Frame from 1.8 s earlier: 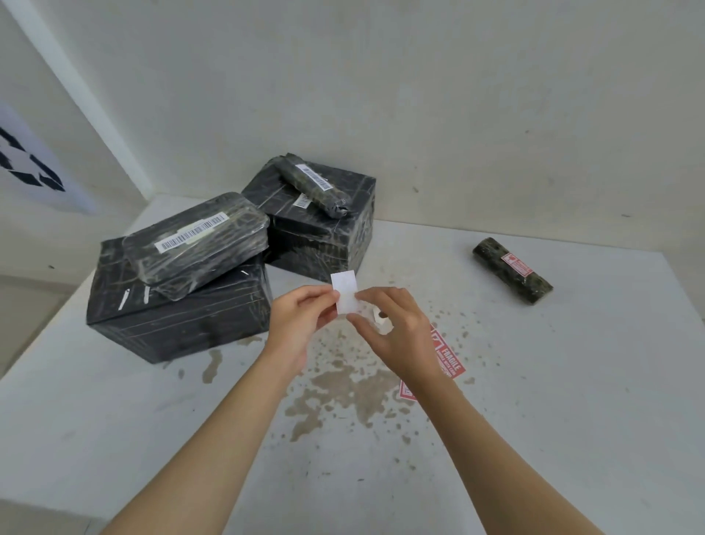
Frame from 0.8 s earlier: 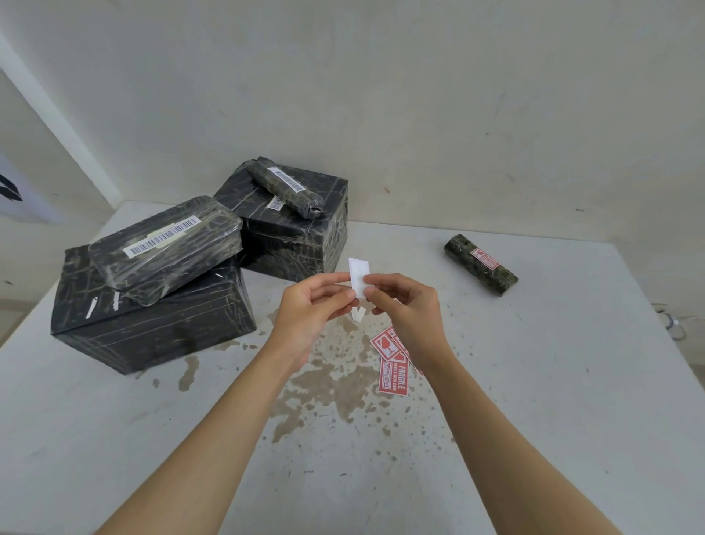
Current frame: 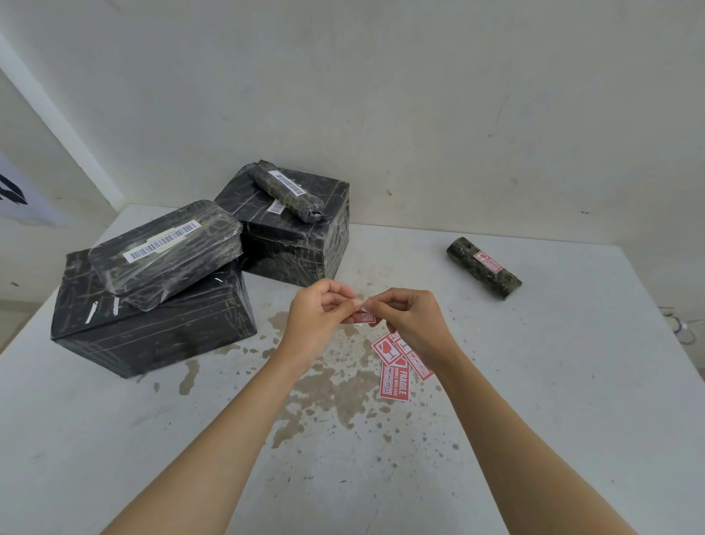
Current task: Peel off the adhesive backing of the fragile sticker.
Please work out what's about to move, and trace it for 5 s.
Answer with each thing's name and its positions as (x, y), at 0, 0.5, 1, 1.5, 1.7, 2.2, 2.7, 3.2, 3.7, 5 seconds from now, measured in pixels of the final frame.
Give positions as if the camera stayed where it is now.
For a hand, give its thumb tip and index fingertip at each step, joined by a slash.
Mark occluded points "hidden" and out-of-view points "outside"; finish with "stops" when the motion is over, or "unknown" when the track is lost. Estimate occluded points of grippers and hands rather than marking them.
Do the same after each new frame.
small red fragile sticker: (359, 315) (364, 319) (342, 326) (343, 307) (352, 302) (362, 293) (353, 297) (357, 302) (358, 303) (328, 302)
white backing paper strip: hidden (367, 316) (375, 308) hidden hidden hidden hidden hidden hidden (343, 321)
left hand: (360, 302)/(354, 298) (357, 315)/(353, 310) (329, 326)/(335, 322) (328, 314)/(335, 309) (338, 308)/(344, 304) (353, 304)/(359, 307) (351, 299)/(360, 304) (354, 303)/(359, 312) (357, 304)/(362, 312) (319, 311)/(318, 316)
right hand: (369, 304)/(367, 308) (375, 308)/(369, 315) (391, 302)/(385, 308) (378, 303)/(371, 299) (367, 298)/(371, 291) (370, 298)/(374, 297) (361, 300)/(361, 302) (363, 310)/(361, 313) (370, 308)/(364, 313) (376, 313)/(369, 318)

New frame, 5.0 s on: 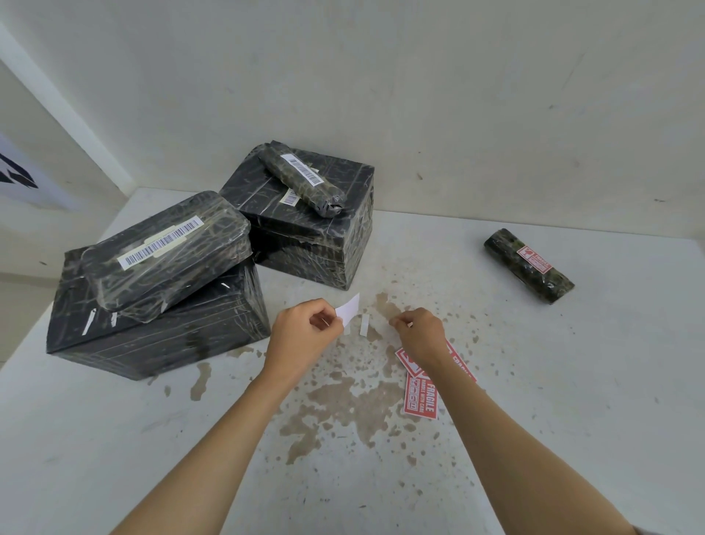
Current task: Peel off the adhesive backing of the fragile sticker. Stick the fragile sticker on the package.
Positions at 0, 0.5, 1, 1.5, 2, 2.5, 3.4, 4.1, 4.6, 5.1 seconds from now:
small red fragile sticker: (348, 310) (364, 317) (384, 302) (381, 229) (413, 197) (452, 303) (386, 367) (375, 355) (371, 351) (368, 363)
black wrapped roll package with barcode: (301, 179) (301, 179) (301, 179) (301, 176) (334, 167) (367, 339) (344, 372) (344, 376) (338, 370) (335, 368)
white backing paper strip: (390, 312) (388, 342) stops
left hand: (337, 320)/(337, 326) (343, 325)/(341, 334) (360, 309)/(360, 310) (304, 179)/(321, 159) (348, 189)/(357, 150) (395, 362)/(389, 321) (341, 403)/(334, 347) (327, 390)/(331, 360) (322, 391)/(329, 351) (312, 377)/(328, 344)
right hand: (402, 318)/(394, 321) (375, 293)/(372, 326) (391, 307)/(392, 308) (379, 238)/(390, 228) (411, 207)/(421, 199) (456, 311)/(456, 304) (390, 371)/(384, 359) (383, 358)/(380, 349) (378, 347)/(377, 347) (373, 355)/(369, 357)

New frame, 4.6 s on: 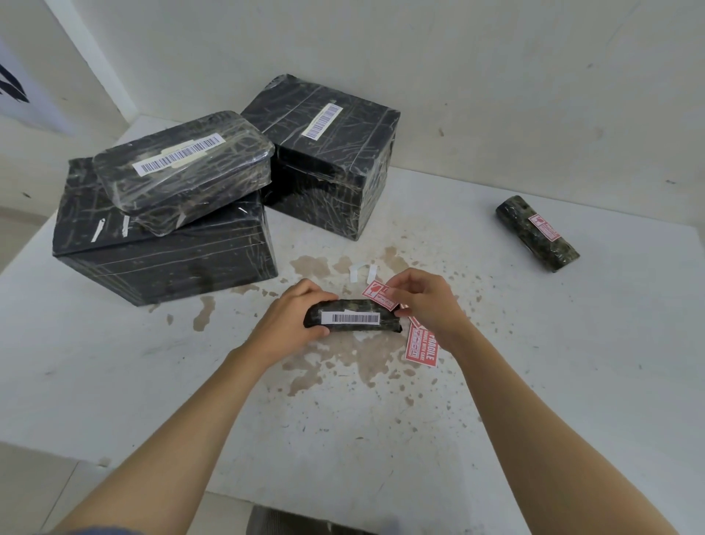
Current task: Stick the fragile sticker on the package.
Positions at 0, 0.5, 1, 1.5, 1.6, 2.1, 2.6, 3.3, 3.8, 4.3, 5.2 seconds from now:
small red fragile sticker: (381, 295) (376, 307) (375, 311) (374, 304) (373, 305) (373, 306) (372, 310) (373, 319) stops
left hand: (328, 330)/(337, 293) (318, 317)/(336, 287) (346, 309)/(341, 293) (355, 300)/(348, 293) (354, 299)/(349, 293) (360, 302)/(350, 296) (359, 307)/(350, 299) (361, 317)/(348, 298) (361, 320)/(348, 308) (361, 321)/(349, 309) (349, 300)/(345, 309)
right hand: (387, 292)/(387, 291) (381, 300)/(378, 301) (379, 298)/(376, 304) (375, 290)/(372, 295) (375, 290)/(372, 296) (377, 295)/(372, 299) (372, 313)/(373, 298) (382, 321)/(382, 309) (373, 308)/(378, 315) (384, 319)/(381, 316) (383, 336)/(381, 310)

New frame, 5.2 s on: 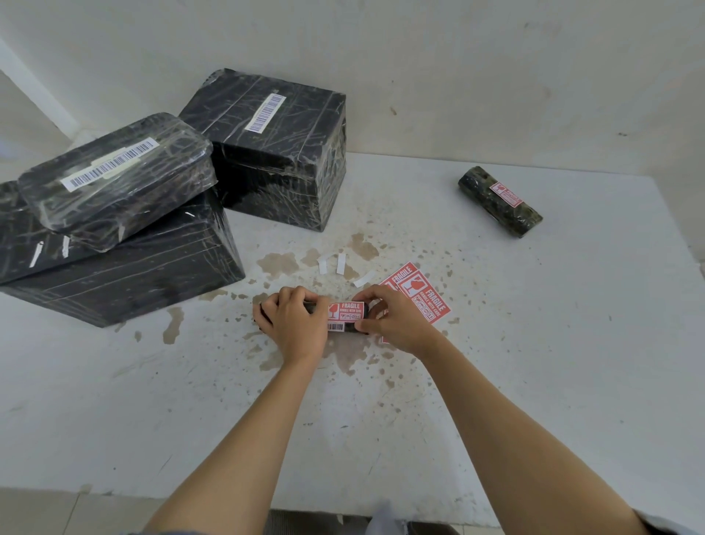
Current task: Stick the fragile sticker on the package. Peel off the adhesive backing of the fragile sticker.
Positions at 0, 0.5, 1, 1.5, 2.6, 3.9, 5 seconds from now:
small red fragile sticker: (346, 311) (346, 300) (455, 233) (488, 214) hidden hidden hidden
black wrapped roll package with barcode: (314, 314) (316, 306) (430, 227) (465, 204) stops
large red fragile sticker: (424, 296) (424, 296) (424, 296) (424, 296) (430, 296) (383, 259) (315, 235)
left hand: (319, 292)/(317, 301) (324, 300)/(318, 284) (433, 224)/(432, 205) (453, 215)/(461, 185) (393, 301)/(388, 280) (362, 269)/(357, 251) (321, 231)/(320, 225)
right hand: (357, 323)/(352, 298) (360, 302)/(357, 282) (455, 250)/(469, 230) (481, 229)/(502, 214) (422, 304)/(435, 280) (389, 268)/(389, 253) (335, 236)/(323, 237)

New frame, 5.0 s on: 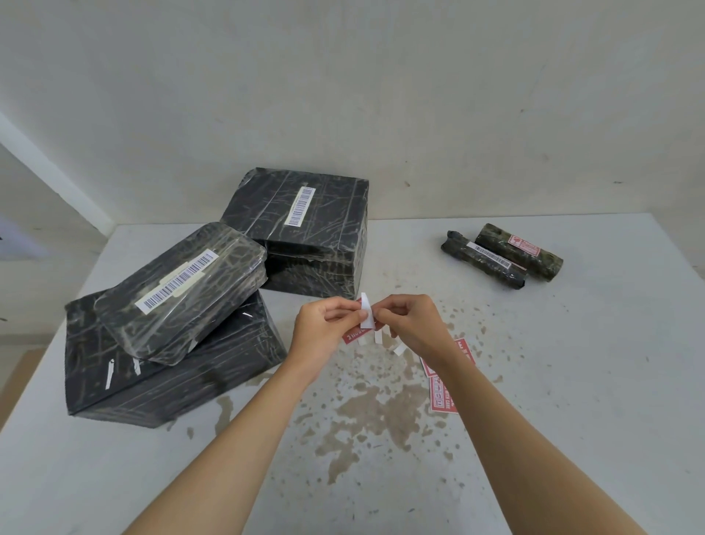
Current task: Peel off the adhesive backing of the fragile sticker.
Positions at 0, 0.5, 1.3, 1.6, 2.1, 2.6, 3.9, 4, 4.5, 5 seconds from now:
large red fragile sticker: (361, 317) (363, 316) (365, 319) (361, 322) (358, 322) (345, 331) (376, 324) (377, 322) (378, 322) (374, 316)
white backing paper strip: hidden hidden hidden hidden (371, 323) (387, 327) hidden hidden hidden hidden
left hand: (366, 313)/(364, 306) (365, 313)/(363, 307) (362, 320)/(364, 314) (357, 322)/(359, 317) (348, 325)/(349, 321) (328, 330)/(330, 324) (368, 335)/(360, 327) (370, 337)/(365, 333) (371, 337)/(372, 337) (374, 333)/(374, 331)
right hand: (379, 316)/(368, 317) (380, 315)/(372, 316) (383, 320)/(379, 325) (373, 325)/(370, 329) (382, 316)/(377, 324) (403, 327)/(396, 334) (387, 332)/(386, 332) (389, 331)/(387, 332) (393, 336)/(401, 325) (380, 348)/(387, 341)

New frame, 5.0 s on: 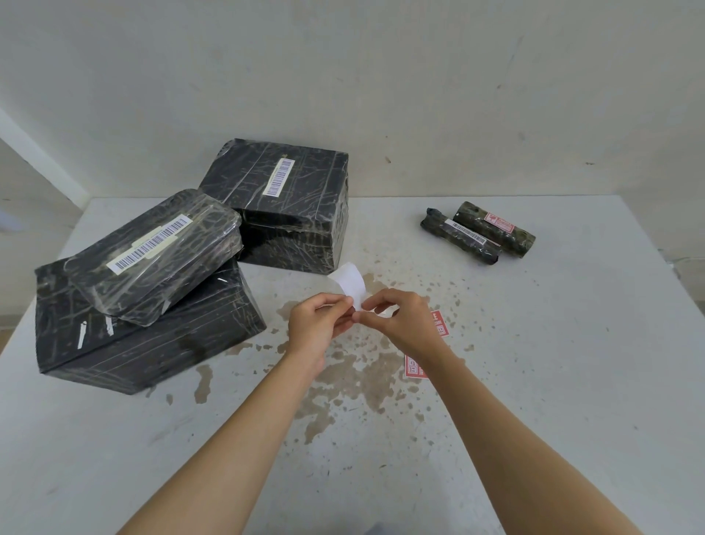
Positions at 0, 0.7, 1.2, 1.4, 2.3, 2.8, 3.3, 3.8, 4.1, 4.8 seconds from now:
large red fragile sticker: (349, 285) (344, 274) (338, 275) (336, 272) (330, 273) (332, 270) (336, 271) (340, 264) (344, 276) (341, 261)
left hand: (350, 301)/(350, 299) (349, 295)/(350, 297) (348, 292)/(350, 294) (346, 291)/(349, 290) (342, 286)/(344, 281) (344, 283)/(344, 277) (340, 282)/(341, 274) (335, 278)/(328, 272) (332, 280)/(327, 273) (345, 289)/(346, 266)
right hand: (355, 314)/(362, 309) (362, 300)/(364, 302) (364, 295)/(363, 297) (358, 293)/(361, 295) (356, 286)/(355, 288) (357, 281)/(356, 283) (368, 277)/(366, 271) (367, 283)/(361, 288) (366, 284)/(361, 289) (366, 279)/(365, 257)

